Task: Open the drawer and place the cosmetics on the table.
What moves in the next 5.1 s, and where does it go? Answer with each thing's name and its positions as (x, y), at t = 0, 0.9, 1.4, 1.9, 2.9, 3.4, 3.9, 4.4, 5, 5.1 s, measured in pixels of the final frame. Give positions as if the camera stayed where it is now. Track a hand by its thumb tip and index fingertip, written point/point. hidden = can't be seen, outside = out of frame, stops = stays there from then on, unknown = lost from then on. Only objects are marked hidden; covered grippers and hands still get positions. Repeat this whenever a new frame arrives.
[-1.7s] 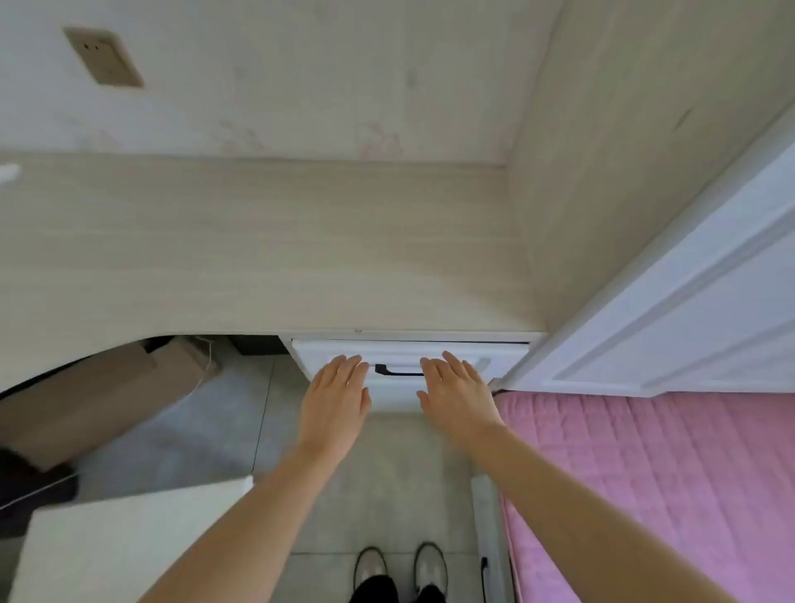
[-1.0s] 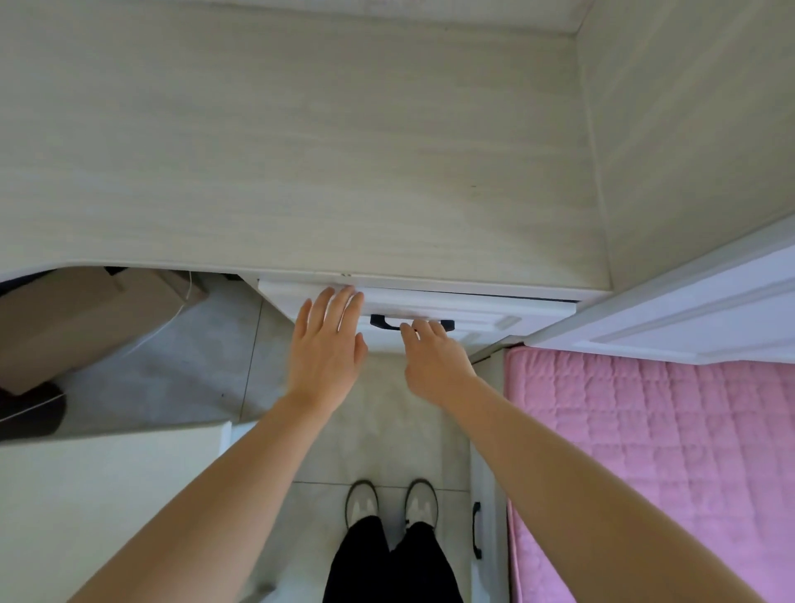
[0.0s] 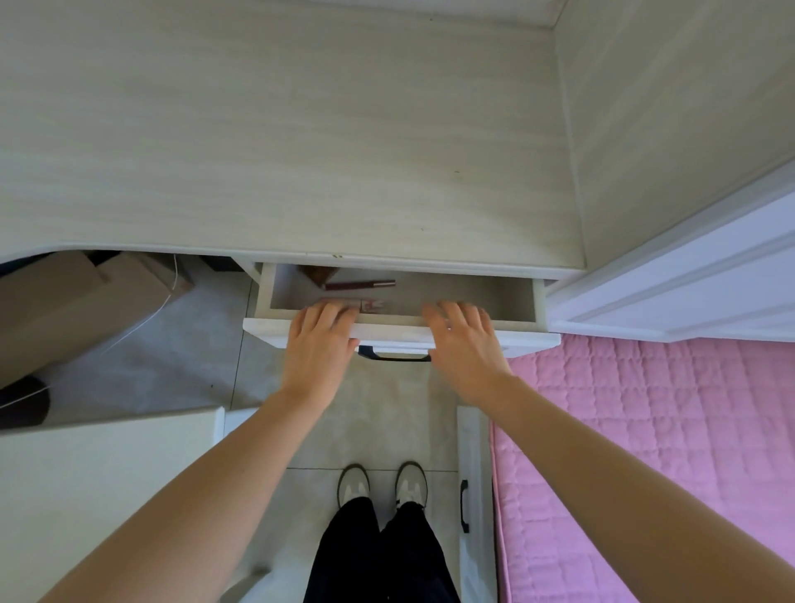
white drawer with black handle: (402, 311) (401, 359) (399, 374) (407, 386) stops
square brown eyeshadow palette: (318, 274) (318, 274) (318, 274) (318, 274) (321, 325) (322, 351) (297, 284) (254, 177) (261, 167) (261, 166)
round silver compact with ring: hidden (380, 377) (380, 377) (380, 377) (368, 344) (375, 338) (372, 268) (340, 145) (317, 148) (316, 148)
left hand: (350, 343)/(347, 316) (335, 491)/(337, 454) (338, 520)/(338, 483) (335, 428)/(331, 409) (321, 385)/(316, 371) (332, 359)/(328, 331) (311, 294)/(297, 256) (261, 182)/(243, 140) (277, 172)/(249, 146) (280, 168)/(251, 139)
right hand: (442, 343)/(429, 302) (458, 475)/(437, 439) (460, 507)/(438, 467) (424, 437)/(419, 412) (366, 370)/(376, 332) (369, 369)/(378, 330) (372, 305)/(365, 242) (352, 177)/(335, 114) (314, 188)/(307, 128) (311, 189)/(302, 128)

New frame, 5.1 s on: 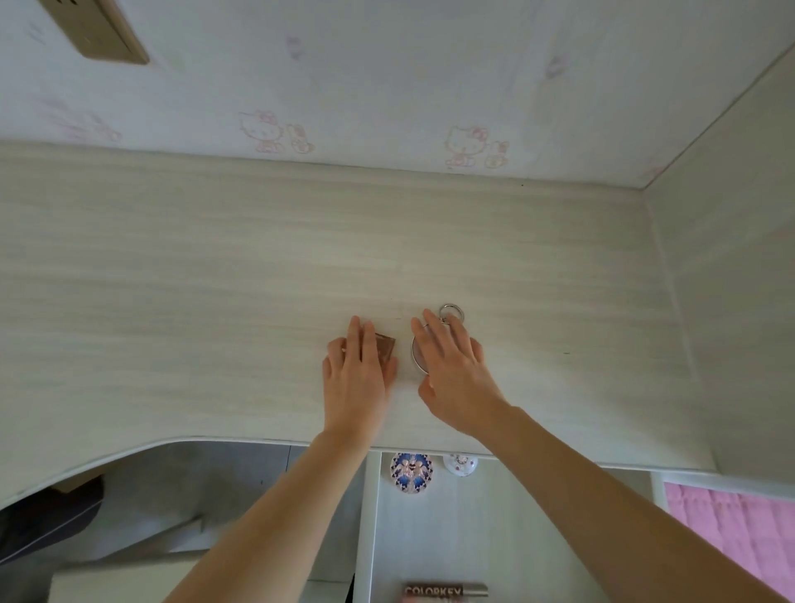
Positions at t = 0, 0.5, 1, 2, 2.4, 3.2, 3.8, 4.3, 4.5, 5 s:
square brown eyeshadow palette: (373, 348) (372, 335) (383, 276) stops
round silver compact with ring: (436, 348) (437, 335) (436, 284) (438, 276) stops
ornate blue and pink compact: (411, 471) (411, 471) (411, 471) (411, 471) (411, 471) (414, 471) (427, 522) (420, 524) (406, 473) (379, 368)
small white patterned jar: (460, 464) (460, 464) (460, 464) (460, 464) (460, 464) (455, 460) (475, 514) (489, 515) (479, 460) (444, 362)
left hand: (394, 356)/(364, 323) (374, 370)/(378, 341) (383, 307)/(390, 276) (408, 450)/(414, 424) (426, 520)/(435, 498) (425, 476)/(402, 438) (434, 531)/(426, 505) (431, 530)/(409, 497) (417, 481)/(398, 445) (388, 362)/(373, 336)
right hand: (424, 378)/(417, 318) (444, 363)/(432, 318) (434, 304)/(428, 265) (476, 463)/(468, 419) (482, 532)/(465, 493) (452, 474)/(465, 441) (469, 534)/(474, 494) (474, 531)/(488, 484) (465, 476)/(484, 434) (433, 372)/(449, 337)

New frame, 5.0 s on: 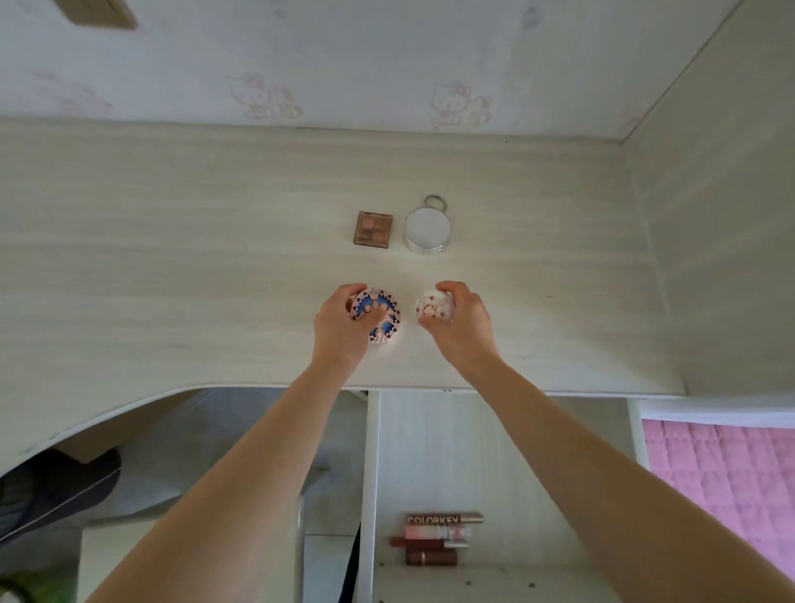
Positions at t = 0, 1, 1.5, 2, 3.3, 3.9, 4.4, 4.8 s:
ornate blue and pink compact: (374, 316) (378, 303) (377, 274) (366, 269) stops
small white patterned jar: (435, 308) (425, 308) (428, 274) (421, 269) stops
brown Colorkey makeup pencil: (443, 518) (443, 518) (443, 518) (443, 518) (448, 520) (459, 500) (469, 481) (446, 503)
left hand: (382, 306)/(367, 284) (390, 319)/(384, 289) (388, 284)/(381, 260) (389, 325)/(386, 293) (429, 524)/(430, 527) (427, 528)/(431, 509) (427, 536)/(429, 519) (431, 556)/(426, 548)
right hand: (424, 314)/(438, 283) (416, 322)/(426, 280) (422, 290)/(424, 250) (438, 322)/(446, 279) (471, 515)/(455, 498) (493, 517)/(470, 487) (490, 496)/(479, 480) (451, 535)/(457, 508)

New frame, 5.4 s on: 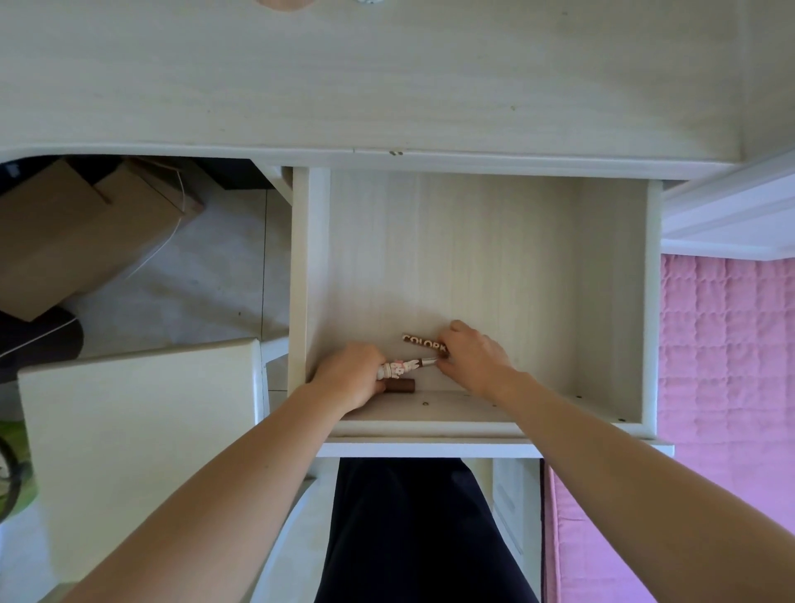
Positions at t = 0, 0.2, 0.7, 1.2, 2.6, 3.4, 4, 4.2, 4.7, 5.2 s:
brown Colorkey makeup pencil: (429, 344) (437, 341) (411, 349) (436, 336) (553, 256) outside outside outside outside outside
pink bunny lip gloss tube: (393, 369) (395, 368) (402, 377) (403, 372) (411, 238) outside outside outside outside outside
reddish-brown pencil with silver end: (424, 363) (428, 361) (411, 359) (431, 345) (532, 266) outside outside outside outside outside
dark brown lipstick tube: (395, 385) (395, 385) (395, 385) (399, 387) (447, 262) outside outside outside outside outside
left hand: (383, 380)/(376, 382) (385, 377)/(379, 376) (386, 373)/(383, 381) (393, 379)/(390, 374) (471, 257)/(458, 255) outside outside outside (463, 29)/outside outside
right hand: (436, 358)/(442, 350) (446, 355)/(451, 340) (420, 358)/(421, 342) (462, 348)/(456, 330) (557, 292)/(553, 271) outside outside outside (528, 11)/outside (507, 5)/outside

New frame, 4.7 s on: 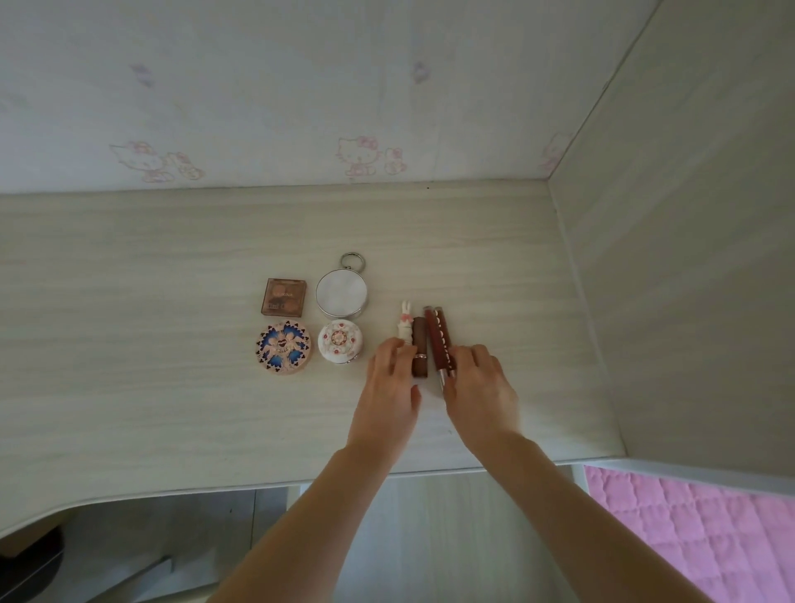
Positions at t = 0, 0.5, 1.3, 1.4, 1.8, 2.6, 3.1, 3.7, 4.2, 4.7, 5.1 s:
white drawer with black handle: (435, 541) (435, 541) (435, 541) (435, 541) (435, 541) (433, 545) (434, 518) (434, 488) (437, 480) (435, 491) (436, 487)
brown Colorkey makeup pencil: (446, 343) (442, 323) (445, 332) stops
pink bunny lip gloss tube: (405, 328) (404, 311) (404, 321) stops
reddish-brown pencil with silver end: (436, 343) (433, 322) stops
dark brown lipstick tube: (420, 347) (420, 324) stops
left hand: (408, 386)/(417, 349) (407, 359)/(424, 320) (417, 477)/(425, 432) (426, 519)/(433, 470) outside outside outside (414, 568)/(416, 526) (387, 574)/(388, 568) (367, 523)/(368, 514) (366, 519)/(377, 518)
right hand: (450, 372)/(451, 350) (436, 368)/(434, 325) (480, 467)/(485, 416) (495, 509)/(496, 455) outside outside outside (474, 565)/(464, 522) (479, 531)/(468, 496) (525, 524)/(515, 512) (523, 505)/(515, 495)

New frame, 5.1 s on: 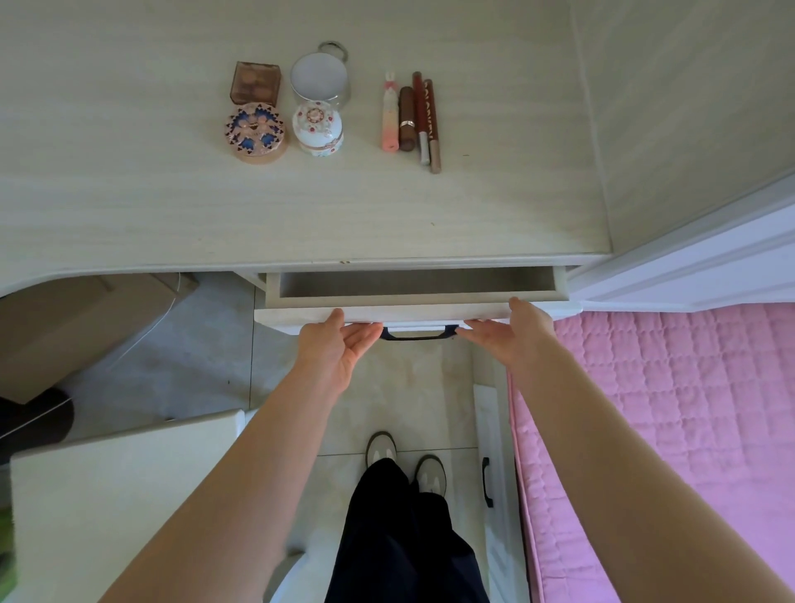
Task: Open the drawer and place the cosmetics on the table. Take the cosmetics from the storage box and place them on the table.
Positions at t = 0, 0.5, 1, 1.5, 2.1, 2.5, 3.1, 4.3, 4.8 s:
white drawer with black handle: (417, 302) (415, 289) (417, 284) (414, 289) (414, 289) (414, 289) hidden hidden hidden
left hand: (345, 313)/(357, 317) (345, 289)/(347, 288) (350, 280)/(351, 275) (378, 299)/(370, 287) (516, 458)/(528, 418) outside outside outside outside
right hand: (501, 307)/(495, 305) (510, 296)/(502, 289) (512, 288)/(496, 275) (512, 296)/(510, 286) (575, 521)/(596, 473) outside outside outside outside

